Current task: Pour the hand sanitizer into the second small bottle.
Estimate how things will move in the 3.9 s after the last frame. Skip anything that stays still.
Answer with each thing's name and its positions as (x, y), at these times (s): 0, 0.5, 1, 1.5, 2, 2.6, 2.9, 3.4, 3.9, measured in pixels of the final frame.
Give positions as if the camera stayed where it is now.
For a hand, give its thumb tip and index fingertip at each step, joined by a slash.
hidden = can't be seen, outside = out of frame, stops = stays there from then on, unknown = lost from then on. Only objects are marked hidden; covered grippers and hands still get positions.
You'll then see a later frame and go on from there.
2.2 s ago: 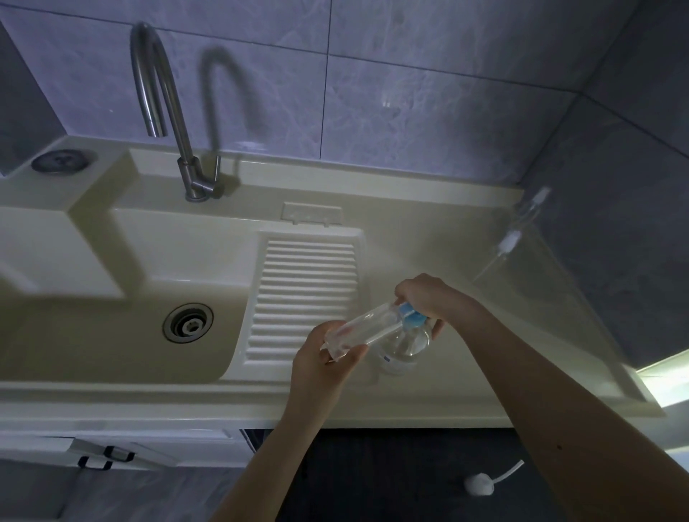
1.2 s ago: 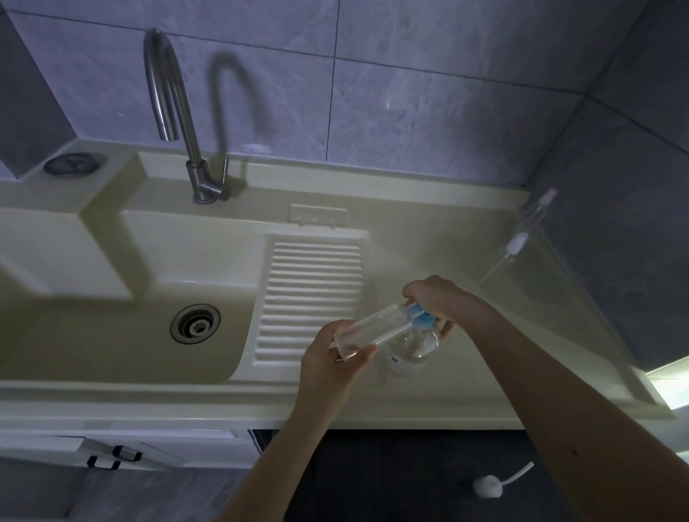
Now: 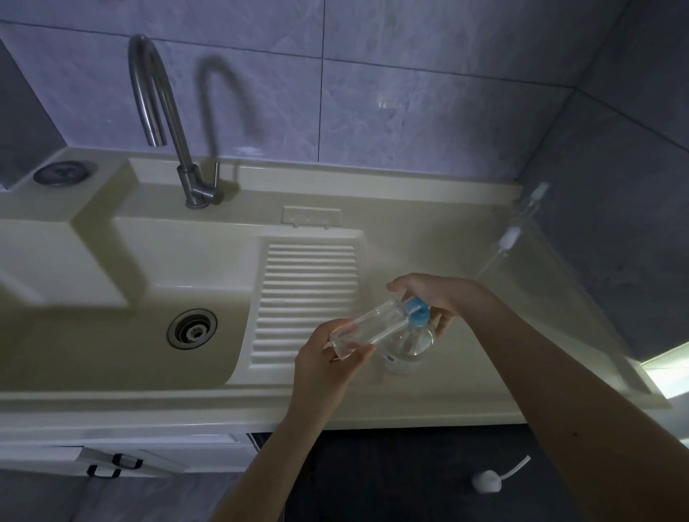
right hand: (387, 290)/(402, 308) (405, 295)/(407, 309) (406, 294)/(407, 305) (391, 291)/(404, 307) (400, 280)/(403, 300) (385, 283)/(400, 305) (405, 288)/(404, 302) (386, 279)/(402, 302) (406, 289)/(405, 303)

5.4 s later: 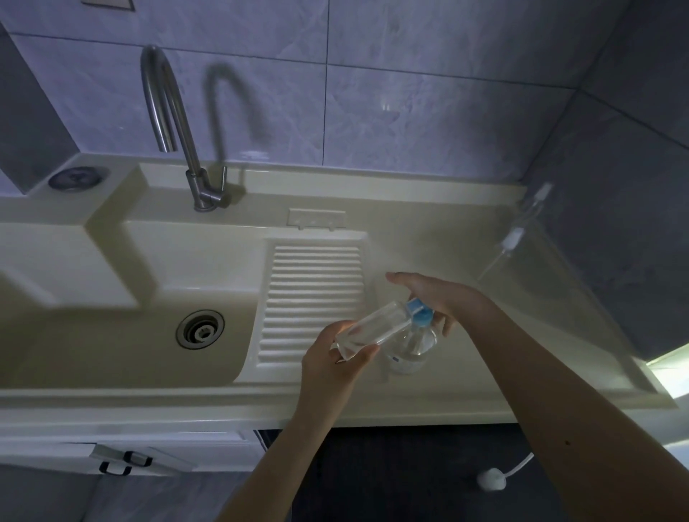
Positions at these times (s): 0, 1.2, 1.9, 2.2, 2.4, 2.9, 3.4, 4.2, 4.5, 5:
right hand: (386, 277)/(406, 305) (408, 291)/(409, 307) (411, 295)/(410, 310) (399, 292)/(406, 308) (390, 294)/(400, 317) (407, 301)/(408, 315) (386, 291)/(400, 308) (388, 297)/(398, 310) (410, 303)/(413, 314) (394, 300)/(404, 313)

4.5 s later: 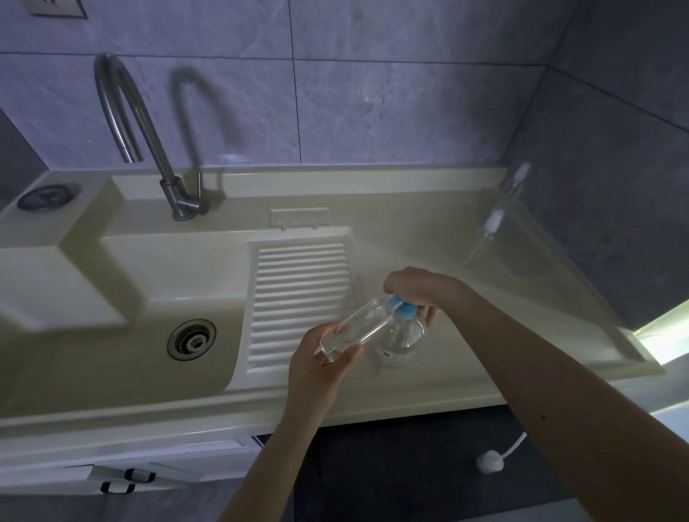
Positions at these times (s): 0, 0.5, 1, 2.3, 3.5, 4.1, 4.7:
right hand: (395, 294)/(399, 305) (378, 293)/(390, 305) (388, 291)/(393, 305) (373, 282)/(387, 304) (392, 287)/(397, 300) (376, 290)/(388, 308) (384, 294)/(393, 309)

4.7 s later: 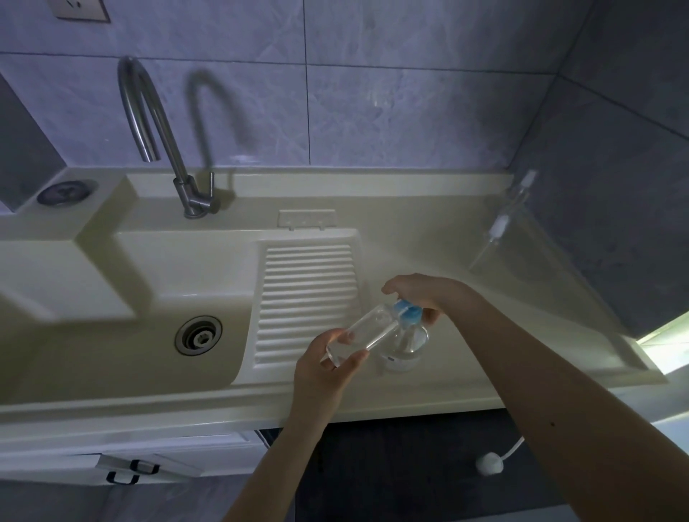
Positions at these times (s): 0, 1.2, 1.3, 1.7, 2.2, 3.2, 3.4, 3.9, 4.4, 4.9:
right hand: (389, 294)/(398, 309) (389, 300)/(398, 311) (397, 301)/(400, 316) (390, 299)/(397, 314) (400, 302)/(403, 311) (399, 296)/(402, 309) (397, 298)/(400, 311) (403, 304)/(403, 316) (382, 307)/(385, 312) (397, 299)/(397, 311)

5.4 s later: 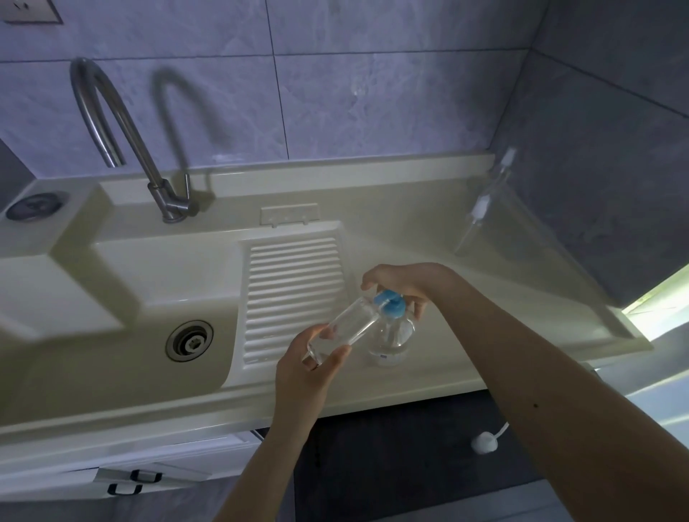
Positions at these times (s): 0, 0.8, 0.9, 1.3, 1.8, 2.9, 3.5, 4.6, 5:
right hand: (368, 291)/(371, 303) (370, 291)/(374, 307) (367, 293)/(373, 302) (385, 294)/(385, 301) (364, 296)/(380, 301) (371, 299)/(378, 305) (368, 295)/(374, 308) (363, 300)/(375, 304) (388, 296)/(385, 300)

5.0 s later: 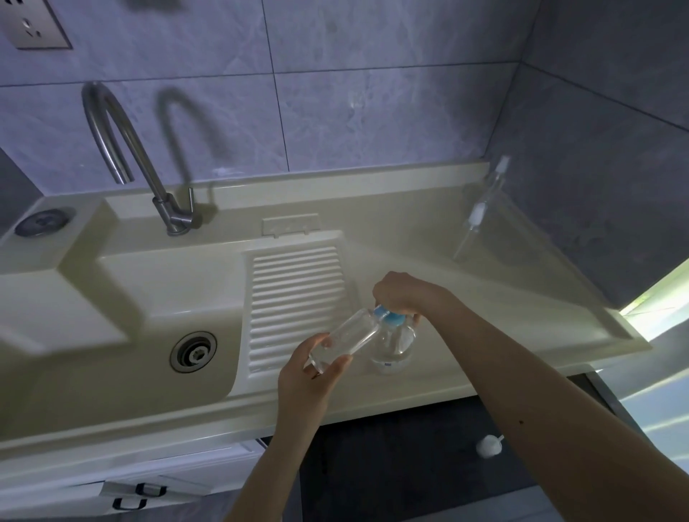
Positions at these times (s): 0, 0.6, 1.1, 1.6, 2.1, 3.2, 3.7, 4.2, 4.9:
left hand: (348, 354)/(337, 339) (347, 354)/(335, 335) (351, 356)/(338, 343) (348, 354)/(337, 339) (348, 353)/(337, 341) (357, 363)/(336, 339) (357, 366)/(337, 342) (363, 362)/(344, 340) (366, 364)/(346, 341)
right hand: (389, 303)/(387, 307) (362, 304)/(369, 303) (369, 298)/(375, 307) (372, 300)/(377, 307) (363, 298)/(371, 304) (372, 299)/(386, 308) (382, 300)/(383, 305) (379, 297)/(383, 303) (370, 271)/(370, 303)

